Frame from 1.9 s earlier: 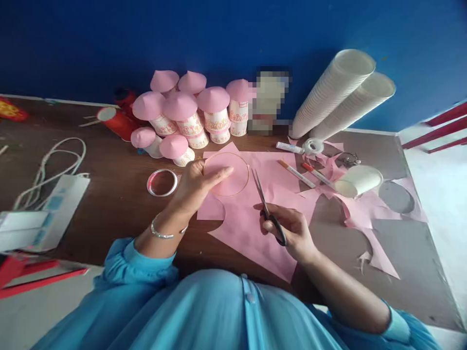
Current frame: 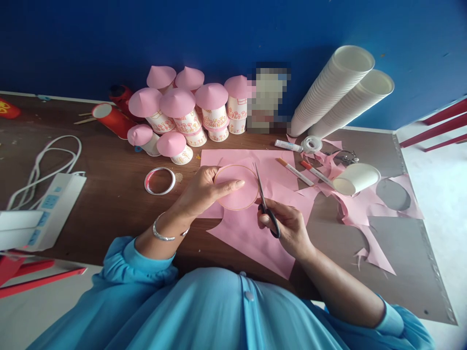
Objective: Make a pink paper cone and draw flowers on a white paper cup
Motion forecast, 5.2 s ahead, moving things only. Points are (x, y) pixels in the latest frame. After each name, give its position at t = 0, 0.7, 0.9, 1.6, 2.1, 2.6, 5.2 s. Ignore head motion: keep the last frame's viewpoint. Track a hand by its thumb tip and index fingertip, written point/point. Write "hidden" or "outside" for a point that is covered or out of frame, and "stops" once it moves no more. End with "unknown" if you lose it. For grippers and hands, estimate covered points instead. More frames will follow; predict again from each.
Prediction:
pink paper circle: (236, 188) (234, 184) (234, 184) (231, 181) (230, 181) (228, 178) (228, 183)
left hand: (245, 183)/(239, 185) (241, 180)/(238, 180) (241, 180)/(237, 179) (239, 178)/(231, 183) (237, 177)/(228, 182) (236, 173)/(231, 174) (238, 179)/(226, 183)

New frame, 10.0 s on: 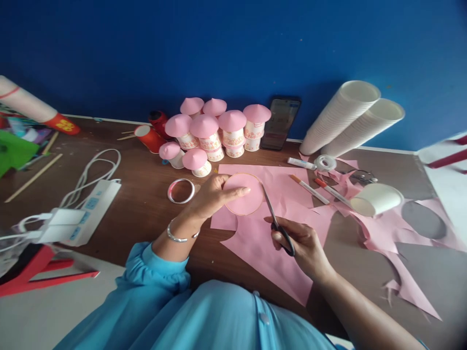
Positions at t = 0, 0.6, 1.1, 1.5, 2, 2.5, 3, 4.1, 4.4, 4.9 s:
pink paper circle: (243, 194) (242, 193) (242, 195) (242, 198) (240, 196) (239, 195) (238, 195) (239, 198) (242, 203) (242, 205)
left hand: (249, 190)/(240, 194) (248, 189)/(242, 191) (249, 192)/(238, 196) (251, 196)/(241, 199) (248, 194)/(235, 196) (249, 192)/(238, 194) (250, 191)/(232, 197) (248, 196)/(241, 197) (250, 201)/(246, 202) (252, 205)/(247, 207)

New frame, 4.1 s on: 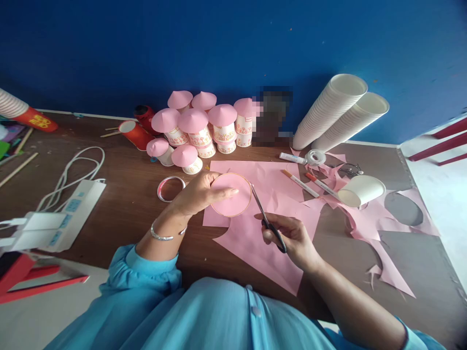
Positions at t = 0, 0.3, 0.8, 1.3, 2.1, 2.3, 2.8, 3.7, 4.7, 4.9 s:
pink paper circle: (231, 194) (234, 200) (235, 202) (234, 203) (234, 203) (234, 203) (235, 204) (233, 204) (239, 182) (241, 182)
left hand: (240, 192)/(233, 194) (242, 197)/(238, 199) (244, 201)/(240, 204) (243, 202)/(235, 206) (243, 202)/(241, 203) (243, 202)/(242, 203) (243, 202)/(240, 204) (242, 204)/(233, 206) (244, 177)/(246, 183) (246, 182)/(247, 185)
right hand: (260, 231)/(252, 219) (259, 230)/(252, 218) (259, 228)/(253, 218) (259, 229)/(252, 218) (259, 230)/(252, 218) (259, 230)/(252, 219) (259, 229)/(252, 218) (259, 230)/(251, 221) (264, 222)/(257, 212) (263, 222)/(257, 212)

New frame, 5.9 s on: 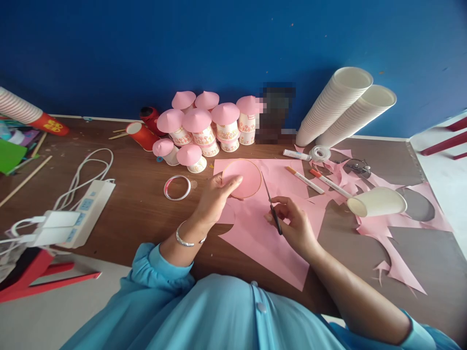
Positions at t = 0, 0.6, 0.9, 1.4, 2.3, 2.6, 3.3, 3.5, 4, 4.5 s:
pink paper circle: (242, 179) (220, 177) (227, 183) (229, 191) (239, 214) stops
black-handled scissors: (272, 206) (281, 208) (281, 214) (284, 211) (275, 216) stops
left hand: (245, 177)/(244, 183) (218, 172)/(217, 175) (228, 182)/(225, 183) (230, 184)/(228, 183) (246, 208)/(235, 212) (251, 212)/(225, 211) (252, 211)/(243, 217) (253, 211)/(246, 217) (253, 212)/(240, 215) (253, 211)/(242, 215)
right hand: (264, 213)/(269, 203) (288, 216)/(285, 205) (294, 222)/(288, 214) (294, 220)/(289, 210) (272, 230)/(266, 213) (272, 233)/(265, 216) stops

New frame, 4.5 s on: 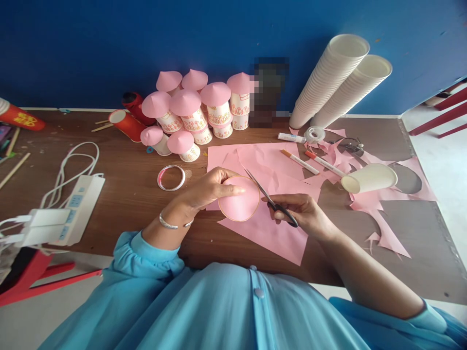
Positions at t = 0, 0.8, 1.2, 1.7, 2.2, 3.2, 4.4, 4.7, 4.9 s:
pink paper circle: (239, 198) (239, 198) (239, 193) (241, 193) (241, 194) (240, 197) (240, 196) (238, 178) (236, 176)
black-handled scissors: (271, 199) (270, 199) (272, 200) (272, 200) (272, 201) (275, 202) (275, 203) (281, 198) (284, 196)
left hand: (250, 192)/(239, 198) (250, 193)/(243, 198) (248, 185)/(245, 188) (251, 185)/(246, 191) (251, 186)/(248, 191) (251, 191)/(247, 196) (250, 189)/(244, 193) (240, 170)/(242, 174) (237, 171)/(237, 176)
right hand: (271, 214)/(261, 201) (272, 214)/(261, 200) (272, 213)/(262, 201) (271, 213)/(262, 202) (270, 213)/(262, 202) (278, 216)/(263, 204) (276, 216)/(264, 204) (276, 207)/(278, 194) (291, 205)/(290, 202)

